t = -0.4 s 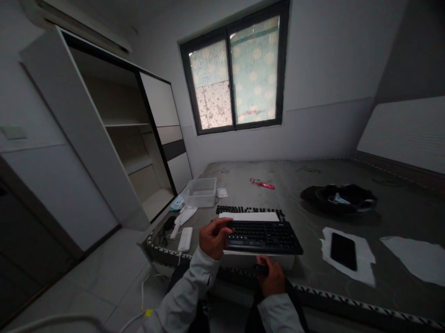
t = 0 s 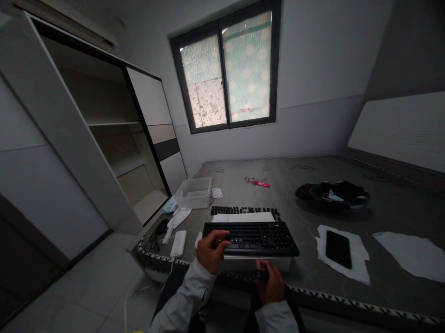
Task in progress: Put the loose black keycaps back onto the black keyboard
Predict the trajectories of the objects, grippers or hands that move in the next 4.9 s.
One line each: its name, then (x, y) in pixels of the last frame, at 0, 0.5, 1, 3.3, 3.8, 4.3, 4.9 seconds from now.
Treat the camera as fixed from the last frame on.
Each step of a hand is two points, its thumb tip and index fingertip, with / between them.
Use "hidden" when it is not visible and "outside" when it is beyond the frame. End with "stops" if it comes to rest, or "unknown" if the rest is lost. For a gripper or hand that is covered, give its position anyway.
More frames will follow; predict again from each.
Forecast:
black handheld tool: (261, 275) (262, 269) (302, 268) (305, 280) (299, 269) (296, 268) (294, 268)
black keycap: (228, 238) (227, 217) (229, 205) hidden hidden hidden hidden
left hand: (229, 240)/(227, 234) (227, 218)/(228, 217) (230, 207)/(230, 207) unknown
right hand: (257, 265)/(257, 265) (259, 258)/(259, 259) (292, 258)/(303, 258) (295, 266)/(301, 277) (291, 258)/(297, 268) unknown

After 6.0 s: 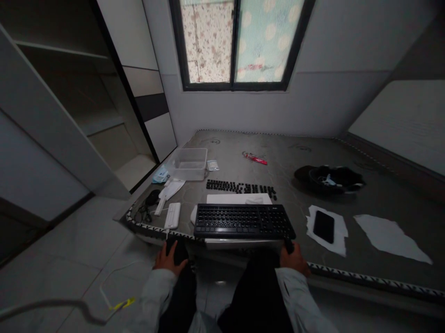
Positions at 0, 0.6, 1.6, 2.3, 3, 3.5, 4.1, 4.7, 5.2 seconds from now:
black handheld tool: (289, 246) (285, 246) (273, 245) (279, 249) (252, 221) (245, 218) (247, 218) (247, 219) (249, 207)
left hand: (182, 259)/(175, 242) (181, 245)/(180, 235) (181, 243)/(181, 249) (182, 242)/(184, 246) (184, 243)/(185, 249) (188, 240)/(189, 246) stops
right hand: (285, 242)/(289, 243) (283, 244)/(286, 243) (272, 244)/(275, 245) (274, 241)/(277, 246) (254, 209)/(251, 218) (246, 206)/(245, 213) (248, 206)/(247, 213) (248, 207)/(248, 214) (241, 202)/(242, 209)

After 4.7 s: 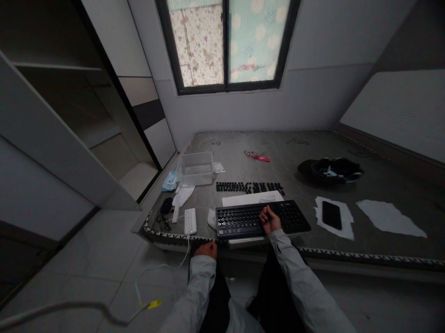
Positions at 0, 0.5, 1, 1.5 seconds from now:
black handheld tool: (268, 217) (268, 206) (263, 204) (260, 204)
left hand: (213, 243)/(215, 249) (214, 243)/(214, 249) (213, 243)/(214, 247) (222, 240)/(224, 246)
right hand: (267, 206)/(267, 212) (260, 202)/(260, 208) (254, 203)/(254, 208) (255, 203)/(253, 210)

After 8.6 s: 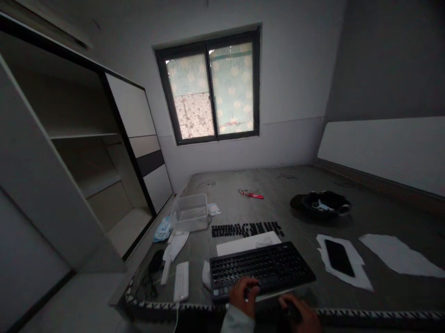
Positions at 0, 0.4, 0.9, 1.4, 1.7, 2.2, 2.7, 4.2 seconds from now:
black handheld tool: (292, 313) (297, 310) (297, 310) (292, 301) (297, 299) (283, 314) (278, 313) (281, 308)
black keycap: hidden (265, 289) (268, 293) (270, 298) (263, 283) (260, 282) (259, 275) (243, 244)
left hand: (255, 285)/(257, 283) (264, 293)/(266, 286) (268, 297)/(269, 289) (277, 305)/(271, 292) (269, 289)/(264, 280) (268, 284)/(257, 279) (264, 279)/(264, 272) (244, 246)/(242, 242)
right hand: (281, 302)/(278, 297) (272, 297)/(269, 298) (274, 298)/(271, 300) (275, 290)/(273, 299) (282, 286)/(281, 297) (273, 297)/(272, 307) (270, 296)/(269, 309) (270, 293)/(272, 306)

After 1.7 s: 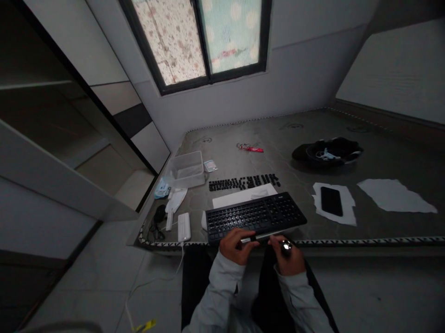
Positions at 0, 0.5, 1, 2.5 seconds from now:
black handheld tool: (286, 248) (270, 254) (265, 252) (268, 249)
black keycap: (253, 238) (250, 234) (250, 228) (236, 199)
left hand: (259, 243)/(254, 234) (258, 236)/(247, 231) (254, 231)/(256, 225) (237, 201)/(235, 197)
right hand: (272, 238)/(270, 245) (262, 242)/(261, 248) (259, 241)/(258, 249) (260, 238)/(261, 247)

